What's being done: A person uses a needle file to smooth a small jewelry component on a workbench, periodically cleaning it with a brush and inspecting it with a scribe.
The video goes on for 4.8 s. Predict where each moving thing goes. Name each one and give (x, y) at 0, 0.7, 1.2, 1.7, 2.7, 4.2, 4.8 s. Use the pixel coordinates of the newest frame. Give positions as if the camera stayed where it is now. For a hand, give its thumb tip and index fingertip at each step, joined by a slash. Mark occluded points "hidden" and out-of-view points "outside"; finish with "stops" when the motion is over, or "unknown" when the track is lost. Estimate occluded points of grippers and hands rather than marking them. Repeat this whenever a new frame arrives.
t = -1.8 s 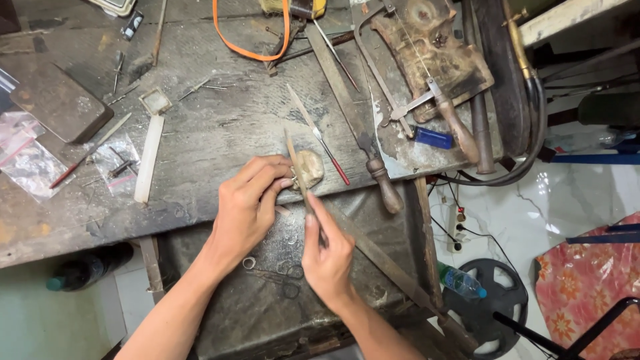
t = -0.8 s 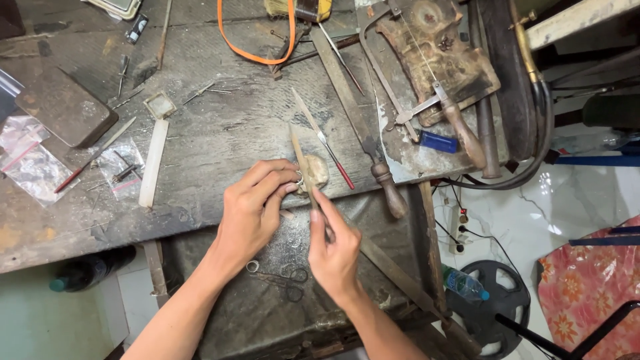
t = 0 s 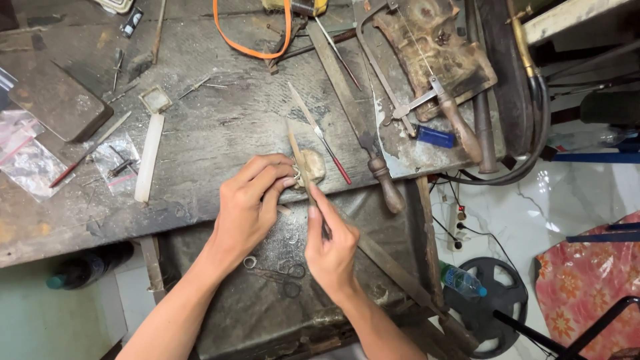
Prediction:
slim all-metal file: (308, 188) (308, 208) (306, 186) (305, 185) (309, 197) (308, 215) (303, 188)
right hand: (312, 212)/(312, 187) (309, 227)/(311, 206) (314, 212)/(309, 189) (311, 210)/(312, 185) (321, 221)/(314, 200) (308, 236)/(310, 213) (302, 218)/(303, 194)

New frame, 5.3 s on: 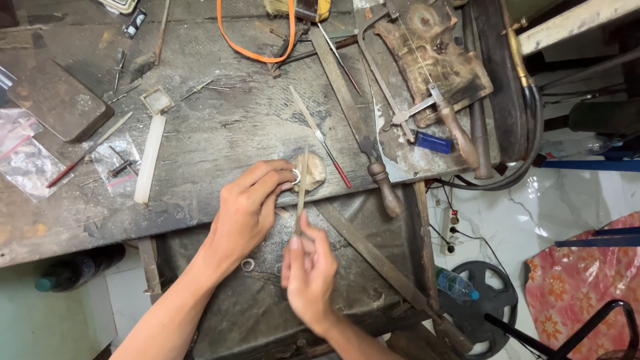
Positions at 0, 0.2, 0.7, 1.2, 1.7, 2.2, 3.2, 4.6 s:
slim all-metal file: (299, 215) (302, 209) (303, 189) (302, 185) (296, 212) (291, 227) (304, 175) (296, 229)
left hand: (277, 181)/(293, 177) (279, 180)/(293, 178) (283, 180)/(292, 180) (288, 179)/(293, 184) (287, 180)/(293, 181) (285, 179)/(293, 180) (291, 177)/(295, 185) (285, 177)/(292, 177)
right hand: (294, 241)/(286, 235) (297, 234)/(289, 223) (298, 224)/(296, 203) (292, 221)/(294, 196) (288, 242)/(285, 220) (281, 257)/(280, 234) (300, 210)/(296, 184) (288, 253)/(283, 239)

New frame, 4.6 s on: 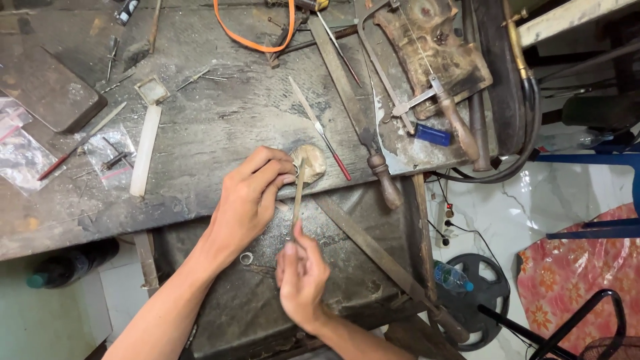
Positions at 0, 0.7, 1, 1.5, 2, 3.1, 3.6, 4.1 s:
small silver ring: (295, 169) (296, 171) (298, 174) (296, 172) (297, 173) (313, 206) stops
slim all-metal file: (296, 224) (303, 202) (303, 178) (305, 200) (340, 141) (317, 159) (343, 142) (331, 142)
left hand: (286, 172)/(294, 172) (286, 172)/(292, 177) (293, 175)/(296, 181) (291, 173)/(295, 179) (292, 176)/(293, 169) (314, 201)/(314, 203) (312, 208)/(310, 196) (310, 206)/(313, 198)
right hand: (288, 248)/(283, 234) (300, 228)/(291, 214) (308, 211)/(300, 191) (308, 226)/(299, 209) (329, 188)/(338, 152) (322, 205)/(324, 223) (317, 211)/(319, 208) (315, 212)/(315, 212)

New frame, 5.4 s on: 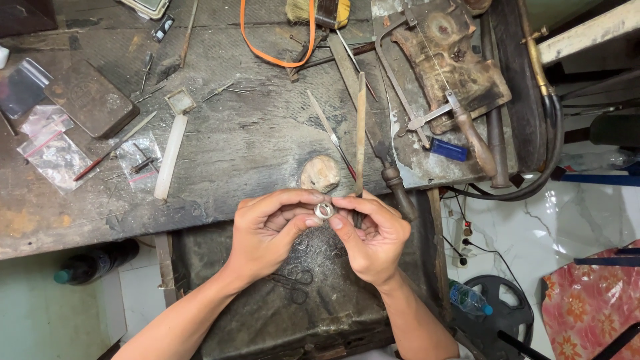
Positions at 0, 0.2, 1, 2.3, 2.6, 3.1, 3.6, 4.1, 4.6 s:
small silver ring: (324, 210) (324, 209) (322, 211) (311, 206) (311, 199) (306, 221) (307, 217) (307, 220) (305, 241)
slim all-metal file: (360, 143) (358, 144) (355, 148) (348, 165) (338, 165) stops
yellow short-handled brush: (318, 10) (318, 10) (318, 10) (318, 10) (318, 10) (318, 10) (321, 8) (419, 147) (361, 258)
left hand: (318, 214)/(318, 200) (318, 215)/(318, 201) (318, 215)/(315, 195) (323, 214)/(312, 211) (316, 205)/(314, 202) (312, 224)/(307, 228) (311, 228)/(309, 224) (311, 228)/(312, 206) (307, 247)/(307, 234)
right hand: (330, 212)/(334, 201) (330, 213)/(335, 200) (330, 212)/(336, 201) (355, 188)/(351, 176) (354, 205)/(354, 194) (358, 98)/(365, 76) (308, 37)/outside (411, 170)/(425, 137) (366, 274)/(372, 261)

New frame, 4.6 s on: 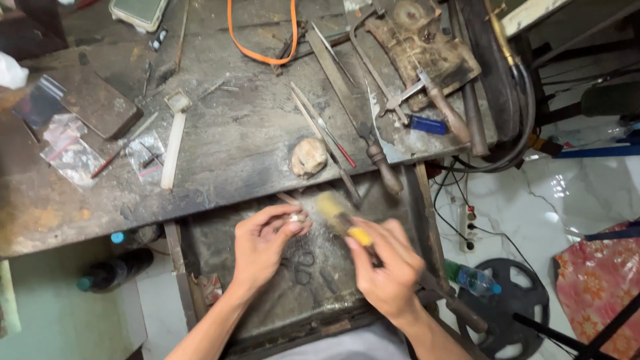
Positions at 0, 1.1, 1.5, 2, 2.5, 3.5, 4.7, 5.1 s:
small silver ring: (297, 218) (272, 226) (274, 229) (296, 207) (314, 142) (316, 147) stops
red-handled needle file: (323, 125) (323, 125) (323, 125) (323, 125) (358, 172) (336, 170) (324, 160) (320, 150)
yellow short-handled brush: (343, 219) (329, 219) (264, 184) (222, 137) stops
left hand: (299, 223)/(299, 212) (271, 234)/(267, 233) (272, 236)/(270, 221) (303, 216)/(296, 198) (313, 145)/(316, 136) (315, 149)/(316, 140) (309, 150)/(287, 106) (312, 150)/(292, 112)
right hand: (350, 236)/(355, 223) (332, 228)/(345, 233) (257, 191)/(276, 186) (342, 151)/(332, 123) (371, 200)/(364, 188) (335, 187)/(331, 170) (334, 174)/(327, 163) (329, 166)/(324, 156)

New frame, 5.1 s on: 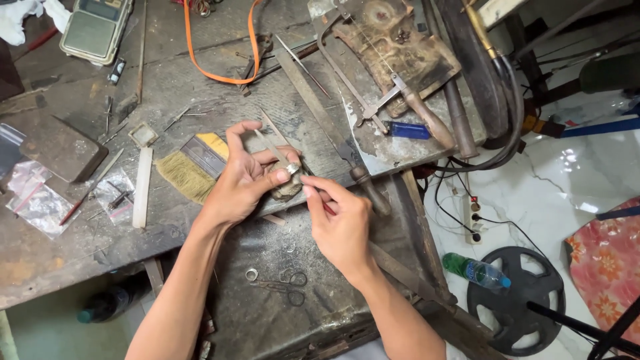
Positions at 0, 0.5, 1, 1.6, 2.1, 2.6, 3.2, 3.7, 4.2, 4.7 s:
red-handled needle file: (296, 172) (296, 173) (296, 176) (316, 210) (319, 214) (323, 218) (313, 201) (306, 195) (303, 191) (302, 187)
left hand: (287, 173)/(263, 134) (285, 176)/(259, 129) (284, 177)/(256, 132) (285, 175)/(254, 150) (284, 175)/(251, 153) (284, 176)/(255, 146) stops
right hand: (306, 190)/(300, 179) (309, 193)/(301, 181) (311, 199)/(303, 187) (328, 226)/(321, 212) (331, 230)/(324, 216) (337, 230)/(329, 219) (327, 212)/(320, 200) (324, 207)/(317, 195) (315, 197)/(309, 186) (313, 196)/(307, 185)

